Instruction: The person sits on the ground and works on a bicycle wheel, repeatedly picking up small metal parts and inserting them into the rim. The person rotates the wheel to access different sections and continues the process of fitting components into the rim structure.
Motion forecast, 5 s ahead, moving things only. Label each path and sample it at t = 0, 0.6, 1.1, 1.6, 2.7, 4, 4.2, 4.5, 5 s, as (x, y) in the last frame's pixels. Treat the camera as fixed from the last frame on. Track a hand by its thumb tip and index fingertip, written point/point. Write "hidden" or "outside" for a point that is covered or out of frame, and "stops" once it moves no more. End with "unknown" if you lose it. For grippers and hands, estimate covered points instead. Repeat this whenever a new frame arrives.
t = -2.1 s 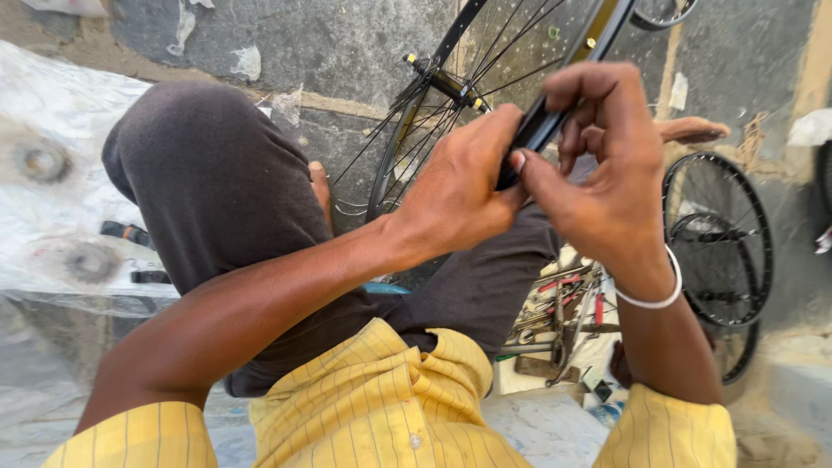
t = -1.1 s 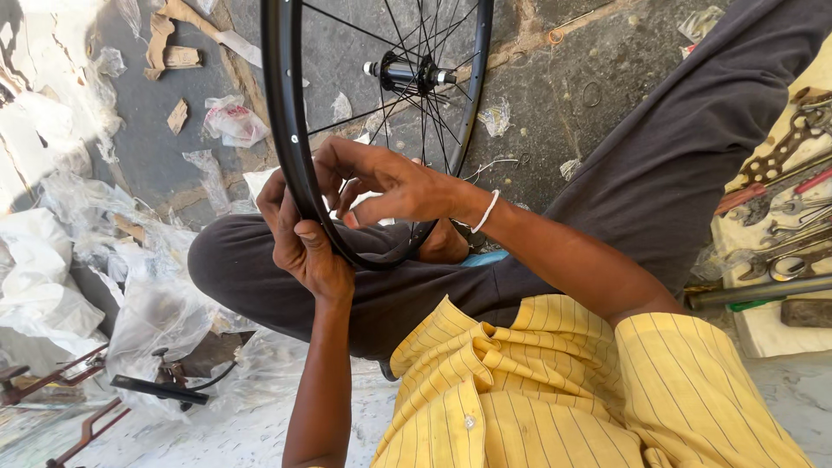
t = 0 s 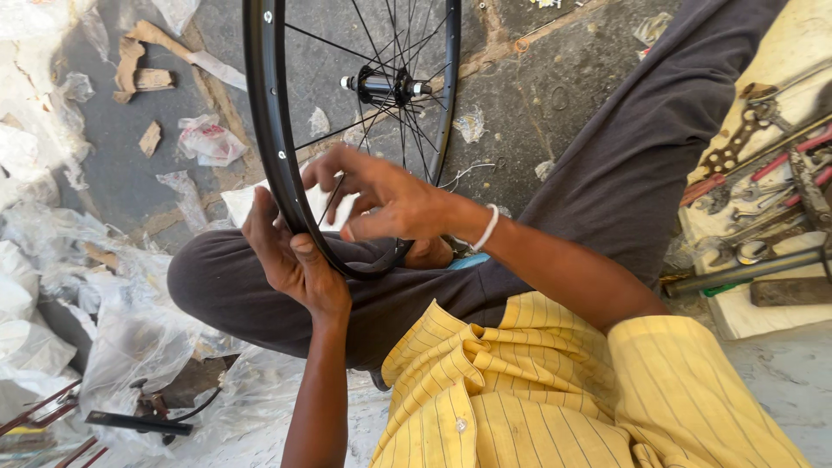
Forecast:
black spoked bicycle wheel: (374, 94) (388, 74) (374, 83) (377, 93) (375, 85) (356, 60) (363, 49) (366, 26) outside
left hand: (301, 248)/(287, 208) (411, 162)/(346, 102) (406, 177)/(342, 132) (382, 94)/(344, 73) (256, 93)/(250, 59) (361, 131)/(300, 44) (365, 74)/outside (380, 73)/outside (397, 105)/(347, 51)
right hand: (351, 210)/(340, 187) (417, 135)/(425, 129) (437, 110)/(432, 93) (234, 16)/(246, 7) unknown

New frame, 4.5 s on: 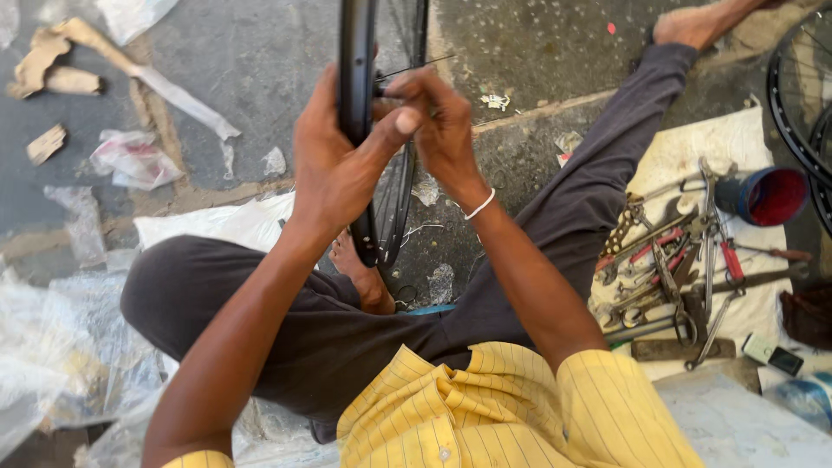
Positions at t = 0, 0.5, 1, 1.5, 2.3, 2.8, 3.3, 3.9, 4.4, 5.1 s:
black spoked bicycle wheel: (383, 91) (375, 59) (386, 58) (369, 91) (372, 112) (369, 112) (376, 124) (358, 139) (367, 133) (371, 138)
small silver spoke nipple: hidden (520, 106) (513, 87) (392, 106) (387, 115) (395, 120) hidden hidden hidden hidden
left hand: (409, 125)/(367, 56) (417, 153)/(379, 104) (437, 151)/(398, 113) (448, 162)/(408, 99) (441, 164)/(402, 100) (451, 164)/(407, 98) (376, 143)/(388, 138) (270, 226)/(261, 176) (271, 232)/(262, 180) (283, 233)/(276, 185)
right hand: (412, 97)/(401, 92) (520, 105)/(526, 101) (517, 81)/(521, 81) (405, 106)/(386, 69) (404, 107)/(378, 66) (403, 109)/(378, 67) (409, 115)/(405, 111) (300, 226)/(274, 207) (315, 220)/(282, 214) (307, 233)/(281, 215)

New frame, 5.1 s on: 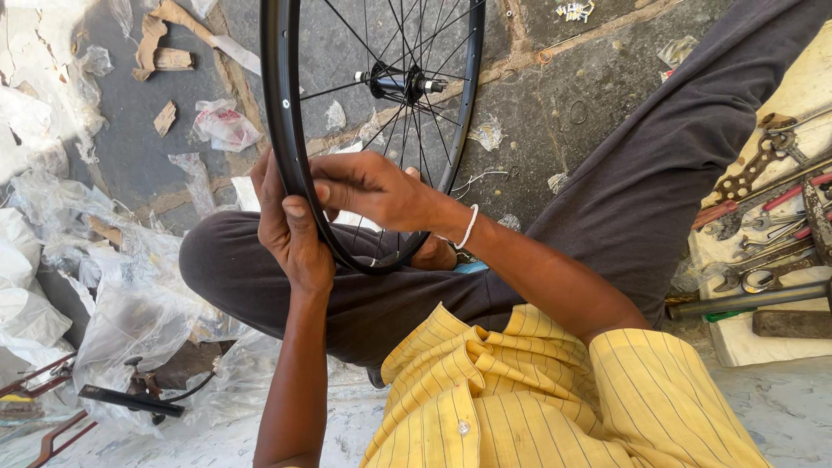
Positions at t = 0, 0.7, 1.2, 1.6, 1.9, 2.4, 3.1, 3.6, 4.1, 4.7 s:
black spoked bicycle wheel: (385, 91) (369, 11) outside (354, 5) outside (360, 6) (343, 77) (352, 79) (363, 86) (381, 89)
small silver spoke nipple: hidden hidden hidden hidden (598, 14) outside (381, 112) hidden hidden hidden
left hand: (293, 206)/(292, 153) (377, 87)/(330, 76) (410, 112)/(373, 69) (421, 104)/(378, 83) (431, 108)/(392, 89) (427, 99)/(388, 88) (443, 125)/(406, 105) (446, 131)/(415, 105) (328, 173)/(324, 125) (303, 188)/(296, 148)
right hand: (322, 202)/(298, 184) (582, 30)/(590, 17) (593, 20)/(604, 4) (619, 7)/outside (605, 12)/outside outside (394, 108)/(352, 41) (407, 110)/(374, 30) (379, 165)/(358, 145) (330, 179)/(303, 157)

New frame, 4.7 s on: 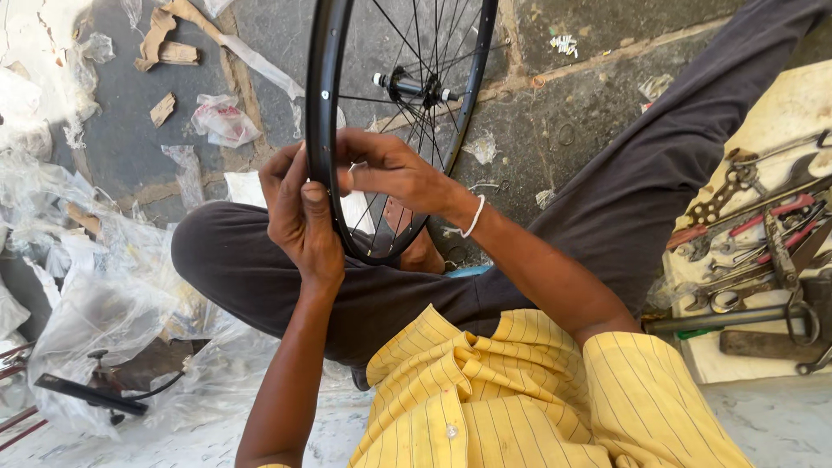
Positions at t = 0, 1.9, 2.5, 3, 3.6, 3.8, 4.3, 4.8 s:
black spoked bicycle wheel: (403, 94) (394, 59) (361, 53) (392, 60) (385, 58) (375, 58) (420, 41) (427, 28)
left hand: (317, 186)/(312, 146) outside/(360, 4) outside outside (366, 44)/outside (383, 56)/outside (413, 44)/outside (409, 19)/outside
right hand: (343, 179)/(318, 156) (563, 117)/(568, 109) outside (443, 134)/(433, 117) outside outside (478, 119)/(473, 100) (469, 30)/(487, 50)

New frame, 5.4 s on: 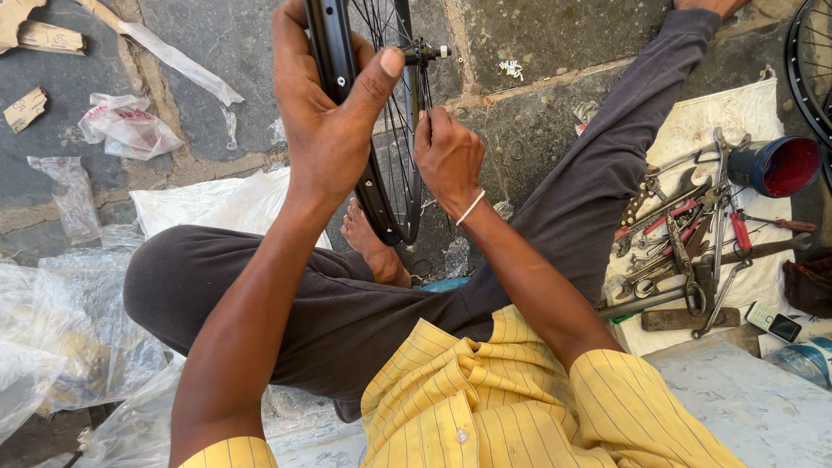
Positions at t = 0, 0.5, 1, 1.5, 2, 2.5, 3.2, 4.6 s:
black spoked bicycle wheel: (377, 73) (381, 69) (423, 52) (395, 14) (411, 27) (384, 70) (368, 90) (402, 98)
small silver spoke nipple: hidden hidden hidden hidden (545, 7) (405, 67) (400, 83) hidden
left hand: (396, 63)/(349, 27) (396, 70)/outside (443, 87)/(397, 72) (440, 103)/(402, 82) (462, 105)/(422, 86) (459, 110)/(416, 76) (449, 115)/(414, 85) (315, 60)/(327, 28)
right hand: (423, 112)/(426, 123) (421, 45)/(415, 49) (495, 60)/(495, 58) (543, 77)/(551, 77) outside/(552, 5) (410, 64)/(385, 17) (416, 88)/(403, 62) (347, 68)/(320, 84)

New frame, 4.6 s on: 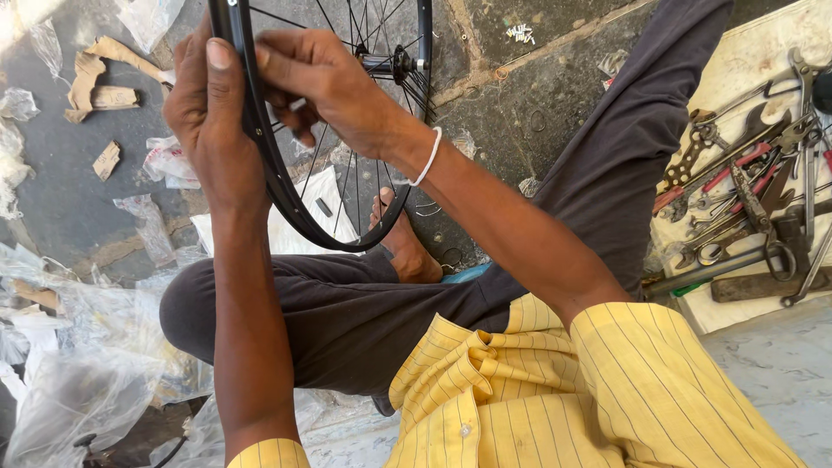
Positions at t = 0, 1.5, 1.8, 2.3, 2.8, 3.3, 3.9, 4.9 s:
black spoked bicycle wheel: (338, 78) (313, 75) (313, 37) (345, 18) (316, 74) (331, 76) (361, 68) (370, 66)
small silver spoke nipple: hidden hidden hidden outside (347, 65) (343, 79) hidden hidden
left hand: (215, 60)/(236, 20) (322, 99)/(276, 70) (362, 87)/(314, 75) (414, 80)/(372, 70) (425, 90)/(361, 52) (432, 88)/(388, 63) (269, 82)/(279, 42) (261, 88)/(273, 47)
right hand: (264, 59)/(249, 82) outside (548, 41)/(554, 33) outside (354, 58)/(326, 7) (347, 49)/outside (308, 72)/(293, 84) (309, 90)/(293, 95)

